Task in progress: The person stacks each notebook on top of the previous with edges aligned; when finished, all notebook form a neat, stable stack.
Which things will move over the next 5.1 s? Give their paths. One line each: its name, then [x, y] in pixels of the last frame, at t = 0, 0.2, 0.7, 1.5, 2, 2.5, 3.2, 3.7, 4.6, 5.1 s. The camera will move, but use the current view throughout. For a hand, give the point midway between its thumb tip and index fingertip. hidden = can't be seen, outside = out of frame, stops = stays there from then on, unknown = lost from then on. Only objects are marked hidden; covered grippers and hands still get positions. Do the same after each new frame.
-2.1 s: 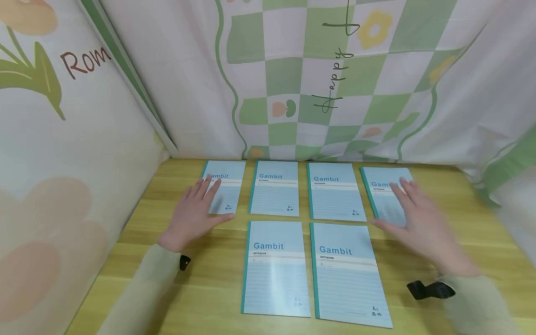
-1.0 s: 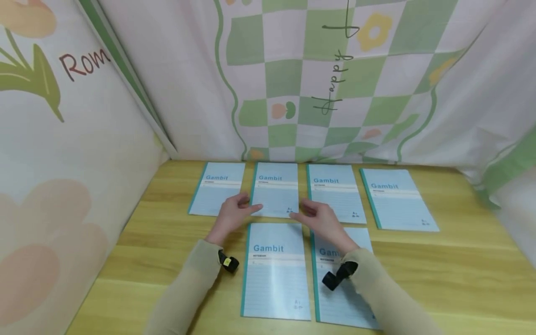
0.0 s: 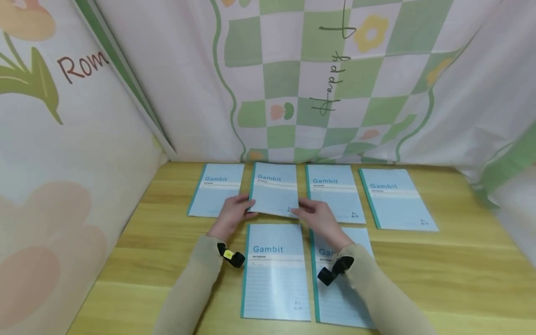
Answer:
light blue Gambit notebook: [274, 189] [273, 186] [265, 186] [244, 191] [237, 194] [224, 187] [220, 189] stops
left hand: [264, 197] [261, 196] [253, 198] [231, 205] [220, 206] [207, 201] [203, 200] [203, 201] [203, 201] [201, 191]
right hand: [306, 203] [307, 202] [300, 203] [278, 207] [271, 209] [257, 202] [249, 206] [246, 205] [244, 206] [258, 191]

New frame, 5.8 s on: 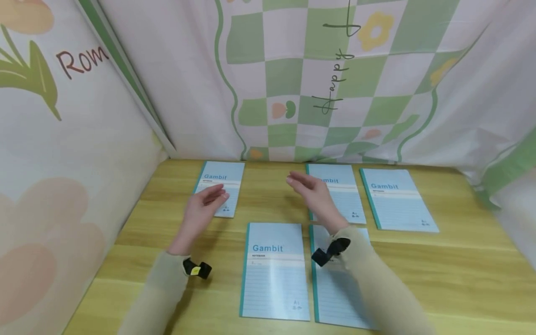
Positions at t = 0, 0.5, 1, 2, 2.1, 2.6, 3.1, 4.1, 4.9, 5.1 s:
light blue Gambit notebook: [338, 193] [338, 193] [338, 193] [334, 192] [334, 192] [335, 192] [338, 194] [338, 196] [328, 195] [325, 195]
left hand: [237, 189] [268, 200] [298, 204] [322, 201] [322, 201] [326, 200] [334, 205] [326, 208] [313, 210] [310, 210]
right hand: [300, 175] [343, 186] [375, 202] [372, 204] [373, 204] [373, 203] [378, 203] [374, 211] [365, 211] [360, 210]

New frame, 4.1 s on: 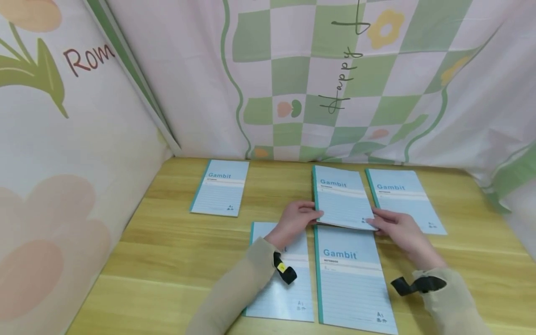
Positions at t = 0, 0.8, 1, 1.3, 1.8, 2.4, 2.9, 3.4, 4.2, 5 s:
light blue Gambit notebook: [343, 196] [334, 196] [330, 195] [323, 195] [308, 197] [291, 202] [283, 204] [270, 198] [249, 184] [232, 178]
left hand: [332, 209] [318, 210] [315, 210] [307, 210] [292, 213] [274, 219] [265, 222] [252, 215] [230, 200] [213, 192]
right hand: [381, 213] [371, 212] [366, 212] [359, 211] [342, 215] [327, 221] [319, 222] [304, 215] [282, 203] [264, 198]

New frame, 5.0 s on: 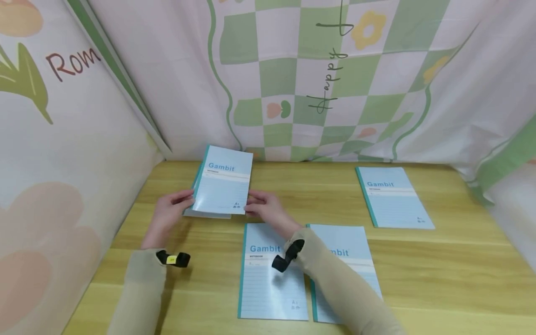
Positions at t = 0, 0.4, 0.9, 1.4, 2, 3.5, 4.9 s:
light blue Gambit notebook: [224, 180] [223, 184] [213, 184] stops
left hand: [204, 194] [203, 197] [194, 197] [194, 201] [199, 202] [194, 193] [250, 203]
right hand: [256, 199] [253, 204] [243, 201] [240, 204] [240, 206] [243, 200] [332, 190]

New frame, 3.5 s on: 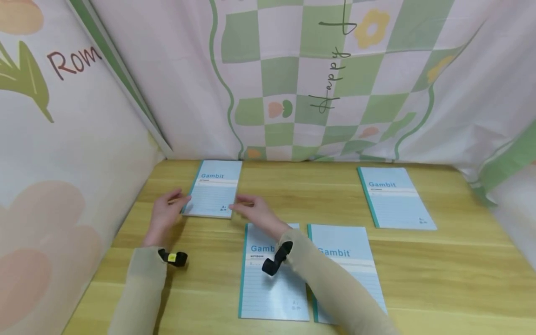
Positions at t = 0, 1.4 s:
left hand: [195, 192] [251, 202]
right hand: [244, 200] [333, 190]

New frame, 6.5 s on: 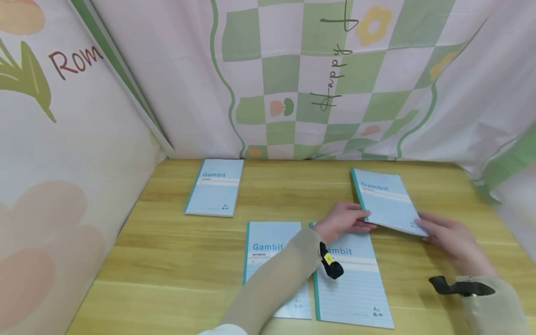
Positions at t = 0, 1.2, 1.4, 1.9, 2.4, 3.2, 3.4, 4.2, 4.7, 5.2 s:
light blue Gambit notebook: [387, 200] [356, 194] [345, 196] [322, 201] [307, 204] [286, 198] [279, 196] [257, 192] [248, 188] [236, 185]
left hand: [380, 212] [340, 208] [329, 210] [306, 217] [293, 218] [269, 215] [263, 211] [242, 207] [233, 204] [221, 201]
right hand: [427, 215] [394, 210] [383, 212] [359, 220] [345, 225] [321, 219] [314, 216] [290, 210] [282, 207] [270, 203]

